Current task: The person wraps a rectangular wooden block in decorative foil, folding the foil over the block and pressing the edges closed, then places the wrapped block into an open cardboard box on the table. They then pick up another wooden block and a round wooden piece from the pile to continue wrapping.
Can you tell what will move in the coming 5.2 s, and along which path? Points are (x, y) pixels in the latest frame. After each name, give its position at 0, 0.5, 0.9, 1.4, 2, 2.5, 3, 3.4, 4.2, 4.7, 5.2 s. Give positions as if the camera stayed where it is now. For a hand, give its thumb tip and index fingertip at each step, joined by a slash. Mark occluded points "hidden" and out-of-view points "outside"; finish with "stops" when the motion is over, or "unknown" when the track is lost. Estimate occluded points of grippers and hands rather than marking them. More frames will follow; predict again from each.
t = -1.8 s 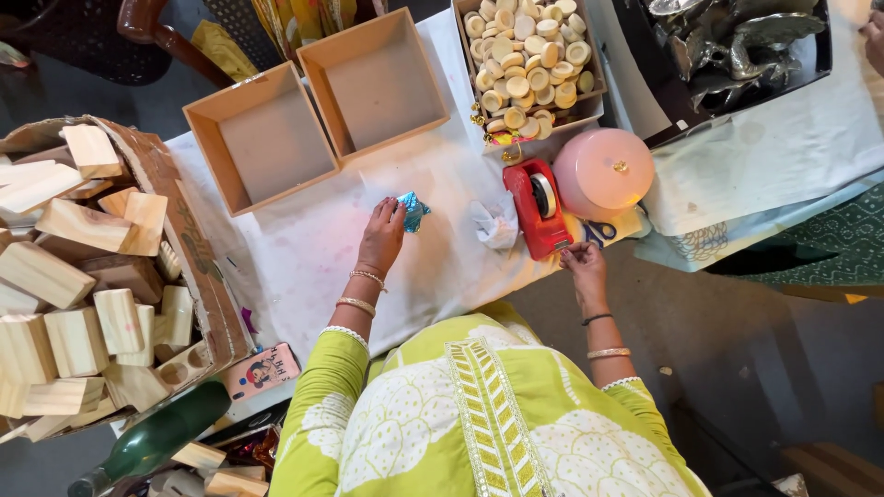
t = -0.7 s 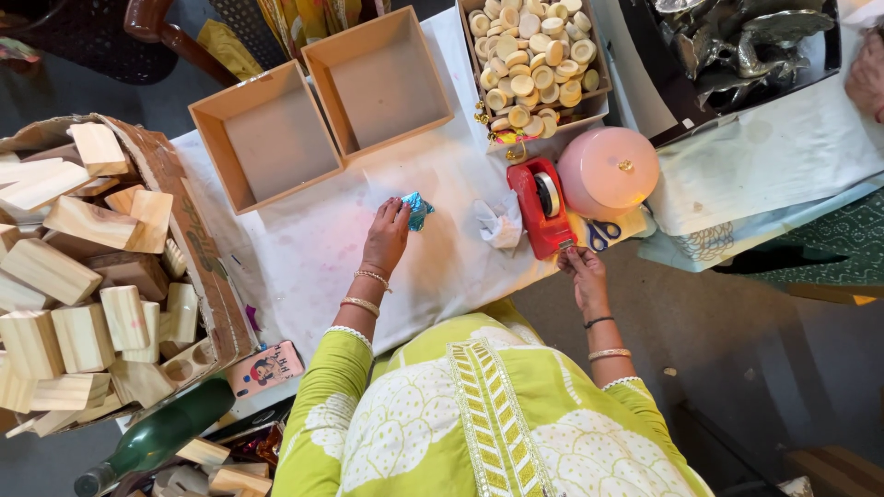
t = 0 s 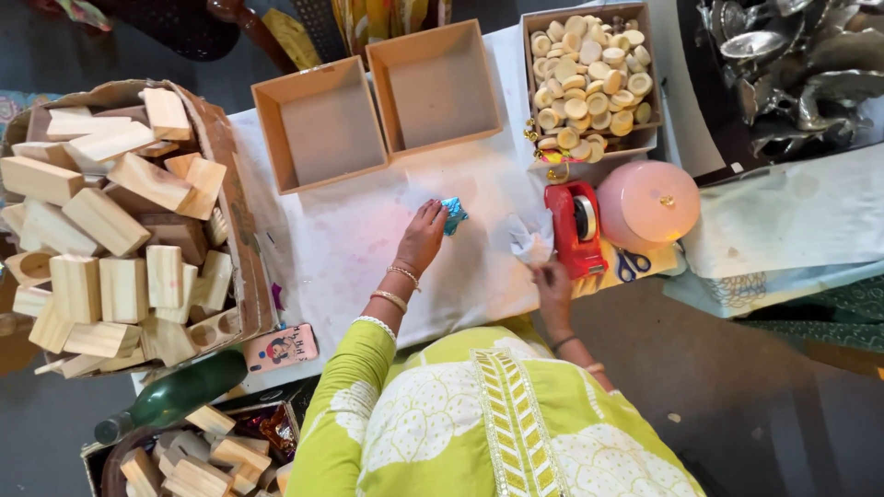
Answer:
blue foil-wrapped block: (452, 215) (447, 214) (446, 215) (447, 213) (444, 214) (454, 205) (445, 223) (433, 229) (435, 224) stops
left hand: (438, 225)/(445, 208) (437, 226)/(442, 209) (438, 226)/(441, 214) (438, 227)/(440, 215) (442, 228)/(435, 202) (446, 211)/(434, 190) (438, 239)/(433, 216) stops
right hand: (536, 268)/(539, 267) (446, 208)/(453, 209) (447, 212)/(455, 212) (450, 211)/(470, 201) (479, 217)/(479, 214) (471, 243)/(471, 230) (448, 232)/(449, 206) (445, 223)/(439, 214) (438, 221)/(435, 212) (445, 224)/(449, 205) (443, 226)/(452, 203)

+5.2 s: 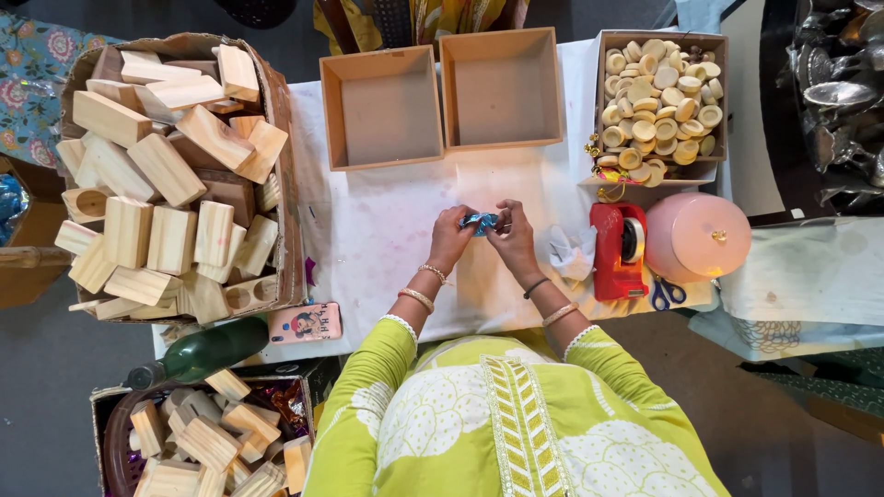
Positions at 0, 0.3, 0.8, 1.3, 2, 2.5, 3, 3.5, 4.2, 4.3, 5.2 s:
left hand: (475, 223)/(474, 217) (476, 221)/(473, 217) (469, 230)/(457, 227) (468, 230)/(467, 221) (465, 241)/(472, 225) (465, 239)/(472, 224) (465, 240)/(472, 226) (469, 228)/(469, 221) (469, 217)/(468, 212) (470, 218)/(468, 212) (472, 229)/(472, 213)
right hand: (485, 227)/(498, 206) (481, 223)/(490, 204) (478, 226)/(481, 210) (476, 226)/(477, 208) (484, 209)/(478, 206) (481, 216)/(477, 210) (476, 222)/(477, 204) (479, 216)/(478, 207) (482, 218)/(480, 213) stops

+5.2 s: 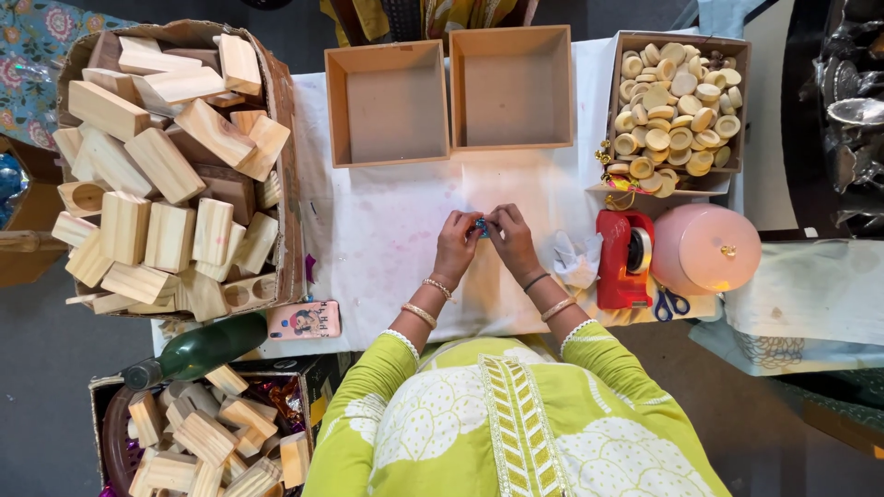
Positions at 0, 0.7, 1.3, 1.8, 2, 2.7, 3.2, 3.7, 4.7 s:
right hand: (488, 224)/(489, 218) (491, 239)/(486, 222) (496, 239)/(491, 226) (571, 257)/(578, 246) (646, 279)/(655, 272) (641, 292)/(645, 292) (645, 298)/(650, 293) (641, 301)/(654, 304) (651, 310)/(640, 308)

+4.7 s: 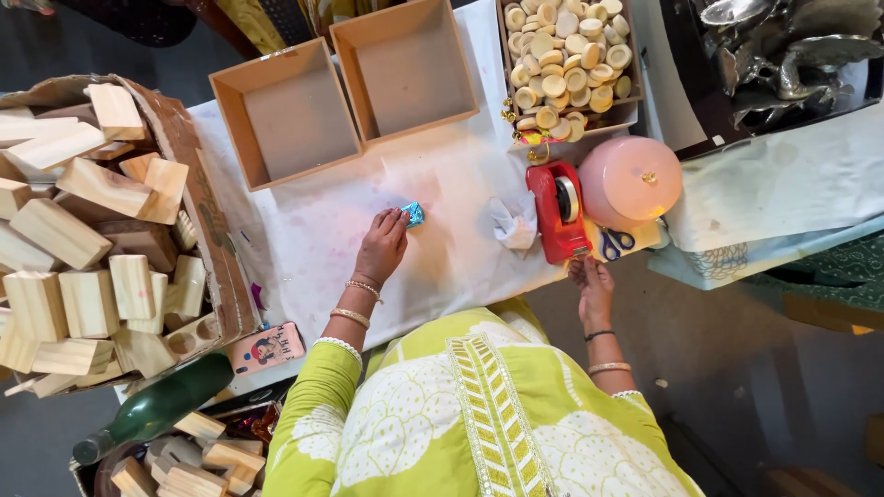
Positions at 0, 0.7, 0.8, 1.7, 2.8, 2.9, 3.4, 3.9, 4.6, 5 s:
blue foil-wrapped block: (412, 215) (403, 215) (403, 216) (395, 219) (381, 226) (376, 227) (248, 153) (238, 132) (211, 96) (194, 87)
left hand: (402, 231)/(406, 213) (400, 232)/(403, 214) (401, 231)/(404, 214) (400, 236)/(402, 215) (405, 233)/(400, 211) (400, 234)/(395, 212) (276, 160)/(252, 143) (256, 113)/(241, 115) (255, 137)/(225, 108) (246, 131)/(226, 115)
right hand: (592, 257)/(582, 258) (549, 262)/(549, 262) (516, 256)/(517, 255) (414, 213)/(428, 209) (438, 204)/(446, 206) (445, 209)/(454, 207) (444, 223)/(448, 213) stops

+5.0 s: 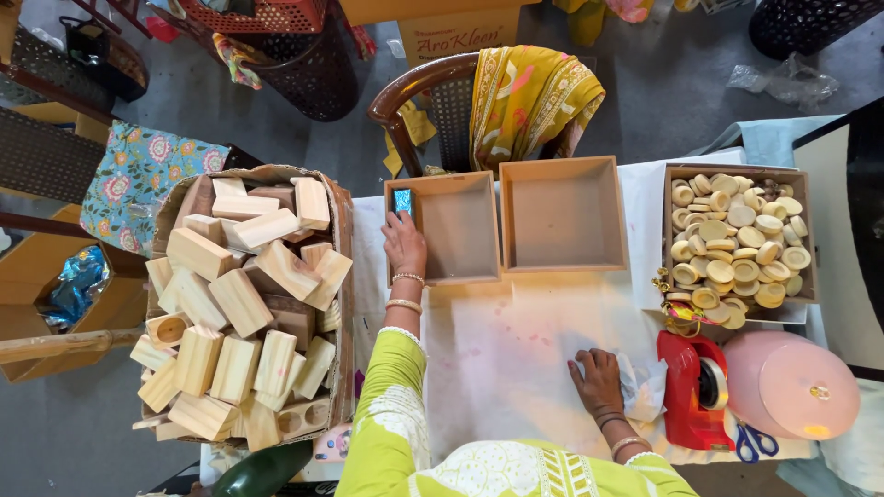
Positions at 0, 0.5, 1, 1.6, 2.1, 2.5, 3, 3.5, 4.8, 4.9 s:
wooden block with two holes and swivel lid: (203, 417) (203, 417) (203, 417) (203, 417) (203, 417) (203, 417) (203, 417) (201, 385) (393, 364) (422, 361)
small white cloth: (641, 388) (641, 388) (641, 388) (641, 388) (641, 388) (641, 388) (641, 388) hidden (495, 359) (438, 351)
left hand: (414, 234)/(403, 218) (414, 234)/(414, 212) (422, 233)/(425, 212) (422, 234)/(420, 216) (474, 371)/(464, 343) (432, 452)/(425, 421) (326, 414)/(312, 404) (233, 368)/(202, 374) (357, 394)/(378, 375) (393, 389)/(412, 371)
right hand: (571, 364)/(577, 355) (571, 363)/(578, 354) (572, 365)/(579, 356) (572, 368)/(579, 360) (575, 366)/(581, 359) (576, 353)/(582, 348) (579, 344)/(587, 339) (612, 367)/(622, 346) (493, 362)/(491, 350) (454, 380)/(442, 369)

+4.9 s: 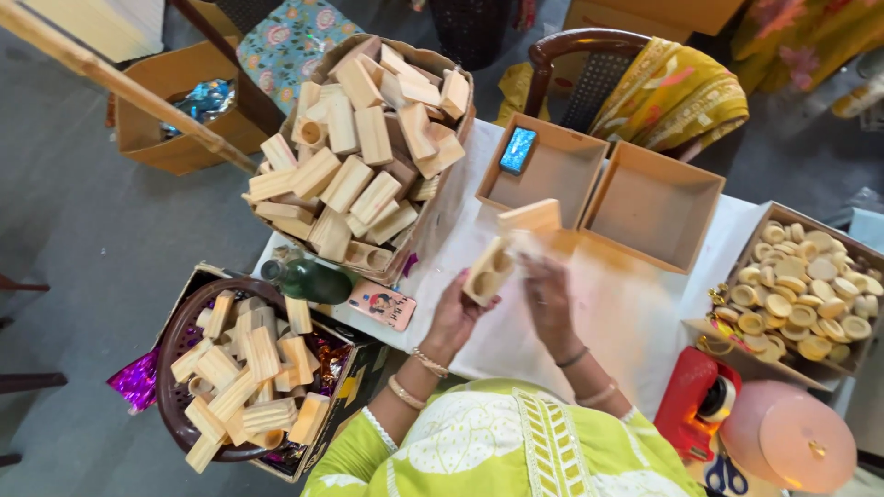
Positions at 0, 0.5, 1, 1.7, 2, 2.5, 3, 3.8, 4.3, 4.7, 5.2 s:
wooden block with two holes and swivel lid: (490, 268) (524, 272) (537, 288) (560, 311) (551, 329) (579, 306) (604, 301) stops
small white cloth: (526, 248) (530, 265) (569, 285) (603, 274) (575, 306) (647, 347) (656, 353) (656, 353) (656, 353) (656, 353) (625, 333)
round wooden piece: hidden hidden hidden hidden hidden hidden hidden hidden hidden (786, 305) (631, 353)
left hand: (462, 273)/(480, 270) (502, 272)/(519, 273) (519, 282)/(538, 281) (538, 301)/(558, 303) (539, 313)/(557, 315) (559, 292)/(574, 295) (551, 312)/(550, 306) (652, 313)/(658, 309) (781, 315)/(792, 307) (791, 312)/(789, 300) (630, 345)/(627, 341)
right hand: (525, 281)/(524, 263) (535, 284)/(539, 270) (585, 297)/(583, 292) (598, 303)/(603, 291) (561, 333)/(557, 318) (630, 365)/(632, 349) (625, 370)/(644, 345) (634, 381)/(649, 358) (638, 390)/(645, 365) (639, 390)/(645, 367) (643, 370)/(658, 351)

